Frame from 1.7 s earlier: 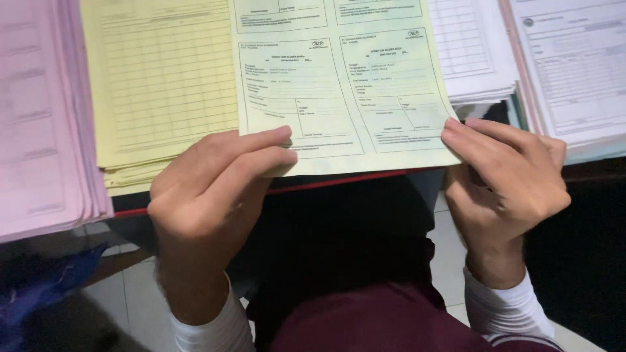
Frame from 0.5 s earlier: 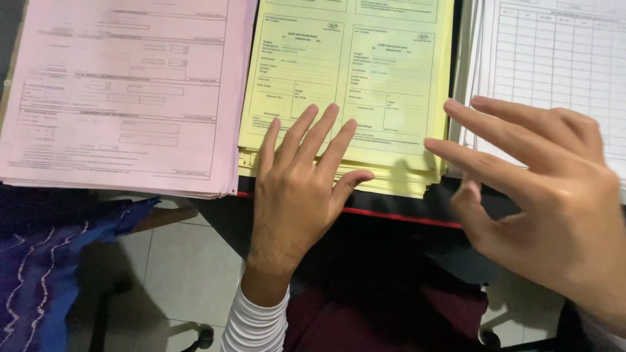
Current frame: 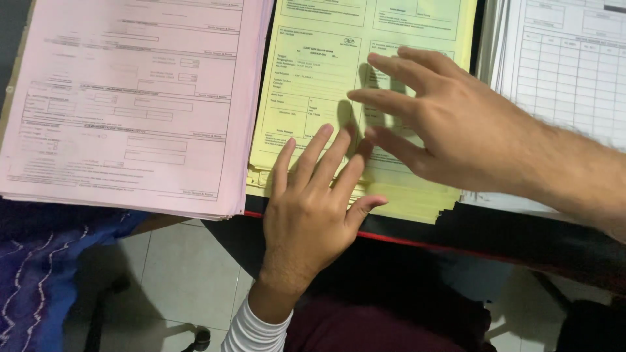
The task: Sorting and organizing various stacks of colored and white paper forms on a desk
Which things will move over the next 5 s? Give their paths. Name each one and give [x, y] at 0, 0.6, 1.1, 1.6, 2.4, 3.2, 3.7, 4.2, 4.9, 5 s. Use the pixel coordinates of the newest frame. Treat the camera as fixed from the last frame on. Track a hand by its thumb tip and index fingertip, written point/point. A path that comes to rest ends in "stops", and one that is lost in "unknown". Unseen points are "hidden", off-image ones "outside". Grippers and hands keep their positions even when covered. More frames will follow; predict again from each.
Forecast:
left hand: [391, 196]/[359, 156] [396, 158]/[363, 99] [398, 164]/[320, 65] [395, 167]/[345, 77] [391, 178]/[363, 98] [371, 162]/[367, 98] [561, 189]/outside outside outside outside
right hand: [371, 143]/[352, 94] [333, 69]/outside [356, 126]/outside [364, 160]/[316, 21] [375, 165]/[323, 27] [408, 201]/[384, 136] outside outside outside outside

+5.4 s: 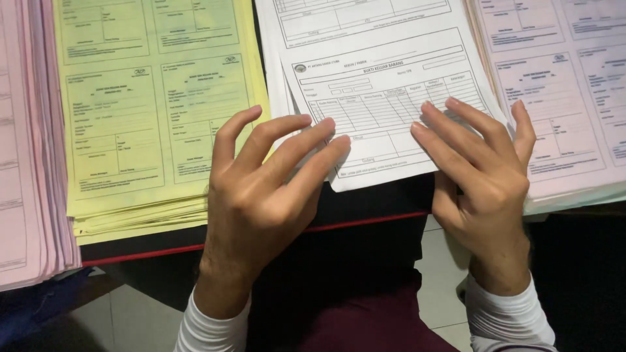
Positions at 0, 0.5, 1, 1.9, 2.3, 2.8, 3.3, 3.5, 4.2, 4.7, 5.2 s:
white two-section form with round logo: [372, 44] [371, 26] [371, 24] [361, 30] stops
pink four-panel form: [569, 49] [569, 49] [569, 49] [569, 49] [569, 49] [569, 49] [569, 49] [569, 49] [569, 49] [564, 62] [528, 81]
left hand: [337, 142]/[342, 146] [302, 143]/[317, 114] [346, 161]/[341, 127] [368, 175]/[368, 149] [368, 174]/[369, 152] [381, 175]/[379, 111] [375, 170]/[377, 110] [378, 167]/[378, 108] [382, 174]/[384, 110] [401, 193]/[382, 111] [404, 178]/[372, 110]
right hand: [453, 156]/[414, 131] [421, 147]/[396, 114] [404, 148]/[389, 115] [375, 107]/[358, 56] [311, 26]/outside [298, 2]/outside [353, 76]/[328, 11] [398, 148]/[377, 78] [535, 173]/[556, 137] outside [591, 204]/[560, 168]

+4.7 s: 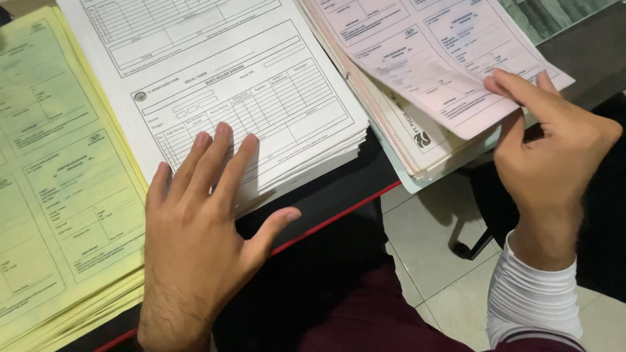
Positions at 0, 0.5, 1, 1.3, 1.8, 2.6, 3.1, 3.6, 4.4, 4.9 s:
pink four-panel form: [421, 24] [395, 53] [477, 25] [423, 45] [375, 73] outside outside outside outside outside
yellow four-panel form: hidden hidden [458, 69] [382, 83] [319, 87] stops
left hand: [298, 210]/[249, 139] [296, 194]/[240, 141] [280, 187]/[235, 141] [279, 181]/[231, 126] [354, 172]/[364, 187] outside outside outside outside outside
right hand: [524, 103]/[498, 74] [478, 154]/[438, 131] [528, 108]/[518, 111] [495, 122]/[481, 103] [457, 176]/[413, 155] [156, 318]/[148, 315] outside outside outside outside

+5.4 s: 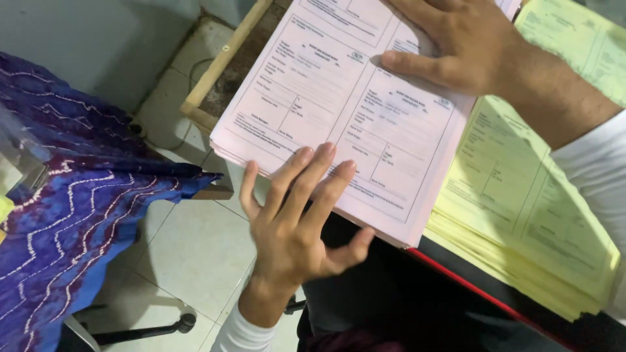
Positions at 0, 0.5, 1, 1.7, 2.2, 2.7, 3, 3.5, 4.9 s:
yellow four-panel form: outside outside outside outside outside outside outside outside [619, 163]
left hand: [373, 229]/[351, 167] [398, 146]/[368, 57] [380, 173]/[362, 87] [378, 160]/[373, 89] [350, 149]/[360, 93] outside outside outside [528, 265]/[579, 263]

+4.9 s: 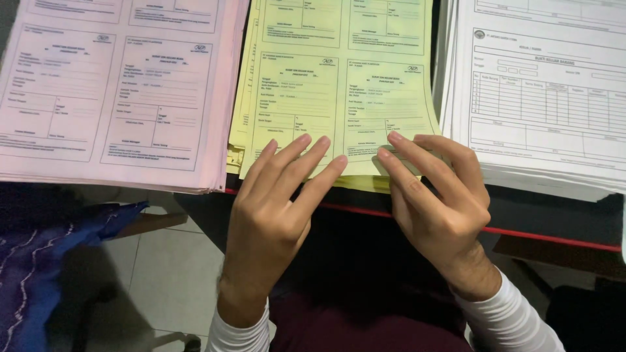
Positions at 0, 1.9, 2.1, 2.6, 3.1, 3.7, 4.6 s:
yellow four-panel form: [344, 54] [332, 33] stops
left hand: [311, 177]/[341, 158] [358, 135]/[314, 72] [362, 136]/[303, 59] [372, 145]/[303, 56] [347, 126]/[299, 60] [340, 137]/[331, 92] [426, 134]/[399, 95]
right hand: [391, 155]/[381, 152] [323, 102]/outside [328, 101]/outside unknown

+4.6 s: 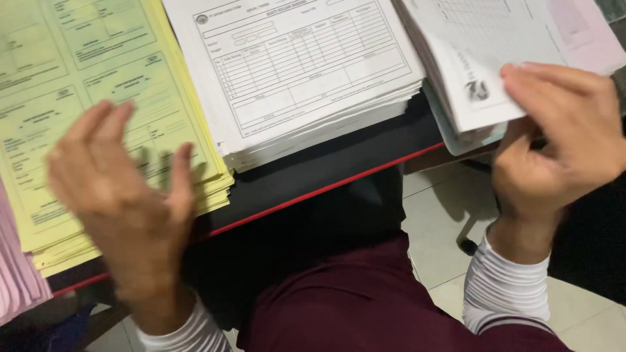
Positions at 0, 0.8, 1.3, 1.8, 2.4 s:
white stock issue note: [489, 29] [313, 39] [271, 20] stops
left hand: [188, 135]/[129, 117] [273, 152]/[210, 94] [257, 152]/[205, 95] [265, 139]/[255, 118] [273, 141]/[264, 117]
right hand: [516, 106]/[505, 77] [385, 111]/[359, 102] [339, 105]/[317, 90] [328, 105]/[312, 86] [310, 116]/[305, 89]

